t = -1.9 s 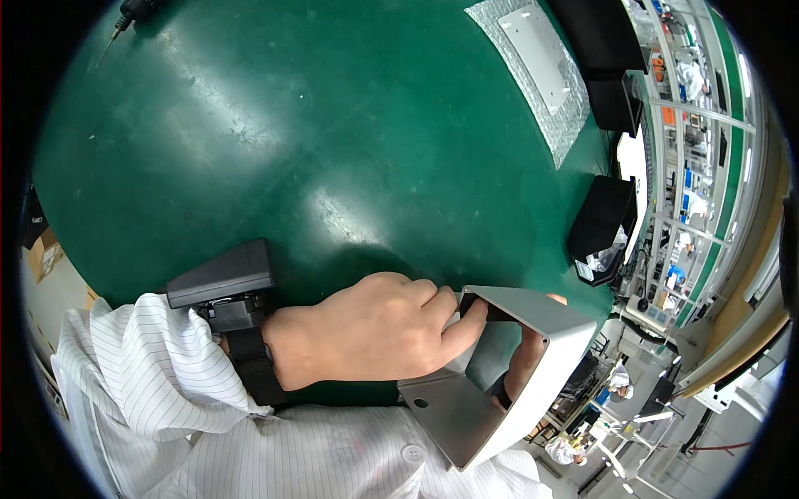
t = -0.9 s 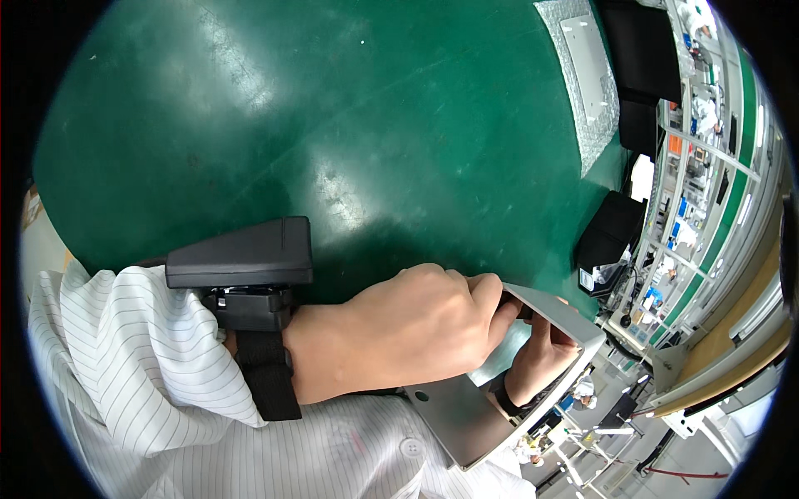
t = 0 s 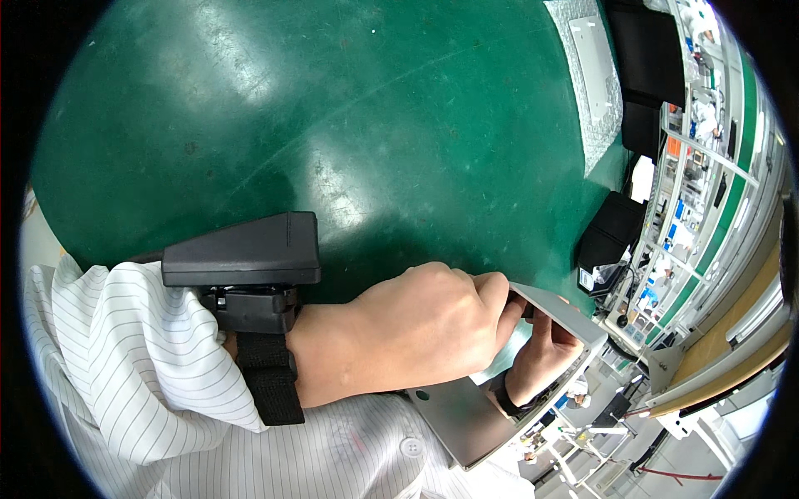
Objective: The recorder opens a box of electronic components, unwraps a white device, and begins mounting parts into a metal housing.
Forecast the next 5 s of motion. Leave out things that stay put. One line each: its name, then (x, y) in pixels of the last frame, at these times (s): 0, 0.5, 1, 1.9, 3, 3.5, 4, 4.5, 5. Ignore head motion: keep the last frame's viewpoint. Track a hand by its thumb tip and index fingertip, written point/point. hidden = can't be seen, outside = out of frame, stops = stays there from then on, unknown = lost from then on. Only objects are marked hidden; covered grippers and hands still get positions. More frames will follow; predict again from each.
left hand: (471, 325)/(505, 295) (472, 325)/(506, 296) (470, 330)/(505, 301) (457, 337)/(488, 310) (463, 334)/(487, 310) (457, 334)/(482, 310) (466, 335)/(489, 313) (459, 331)/(491, 308) (451, 310)/(481, 272)
right hand: (542, 303)/(549, 300) (544, 304)/(552, 300) (545, 313)/(554, 306) (545, 315)/(549, 303) (543, 312)/(545, 300) (546, 311)/(544, 300) (544, 310)/(547, 302) (565, 330)/(565, 319) (492, 347)/(508, 309)

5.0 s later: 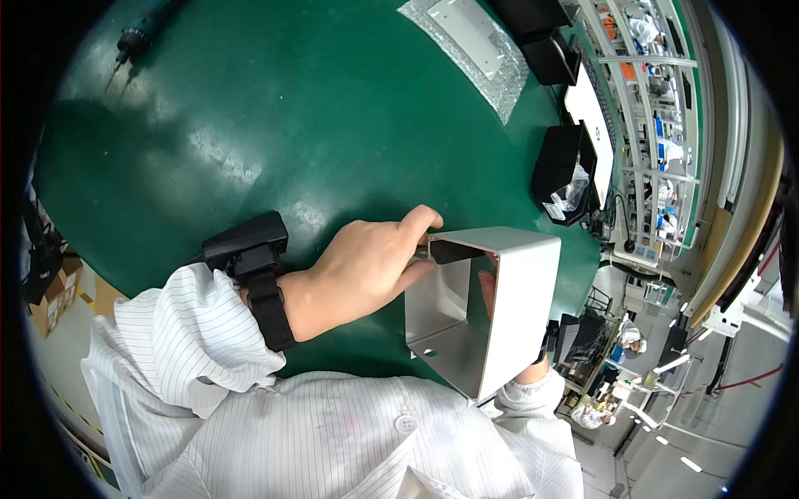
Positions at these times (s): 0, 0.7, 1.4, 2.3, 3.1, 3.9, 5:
grey metal housing: (484, 309) (476, 298) (451, 241) (463, 252) (465, 267) (456, 264) (456, 233)
left hand: (424, 268)/(431, 227) (418, 247)/(433, 217) (402, 219)/(422, 176) (434, 207)/(434, 200) (435, 209)/(434, 202) (430, 201)/(431, 195) (415, 186)/(420, 176)
right hand: (482, 295)/(486, 260) (465, 290)/(466, 245) (483, 210)/(485, 192) (479, 217)/(466, 188) (477, 213)/(470, 223) (486, 211)/(481, 202) (487, 226)/(470, 210)

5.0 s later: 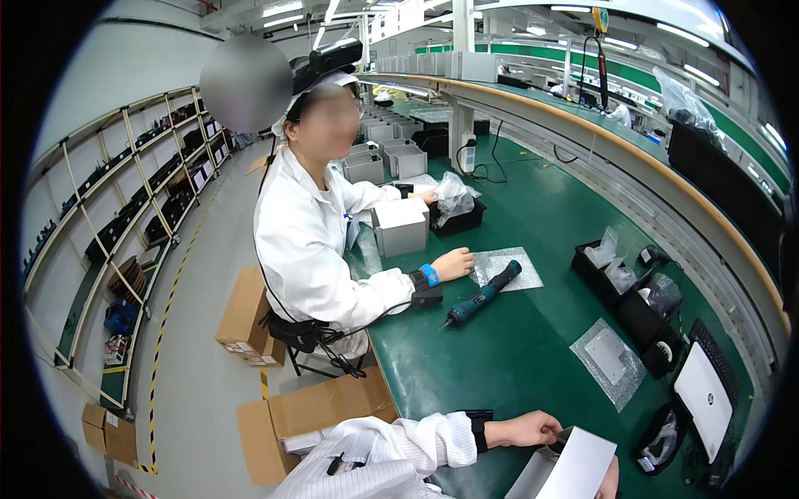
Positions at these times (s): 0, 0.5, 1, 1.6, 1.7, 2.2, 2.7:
grey metal housing: (569, 469) (570, 467) (577, 459) (584, 450) (584, 452) (572, 479) (576, 489)
left hand: (555, 441)/(560, 439) (564, 443)/(566, 441) (572, 443)/(571, 441) (572, 436)/(575, 433) (571, 436)/(573, 435) (575, 448)/(576, 442) (584, 451)/(576, 450)
right hand: (586, 461)/(580, 455) (581, 456)/(574, 450) (583, 444)/(578, 434) (579, 440)/(576, 430) (578, 443)/(576, 431) (579, 477)/(580, 464) (583, 465)/(591, 452)

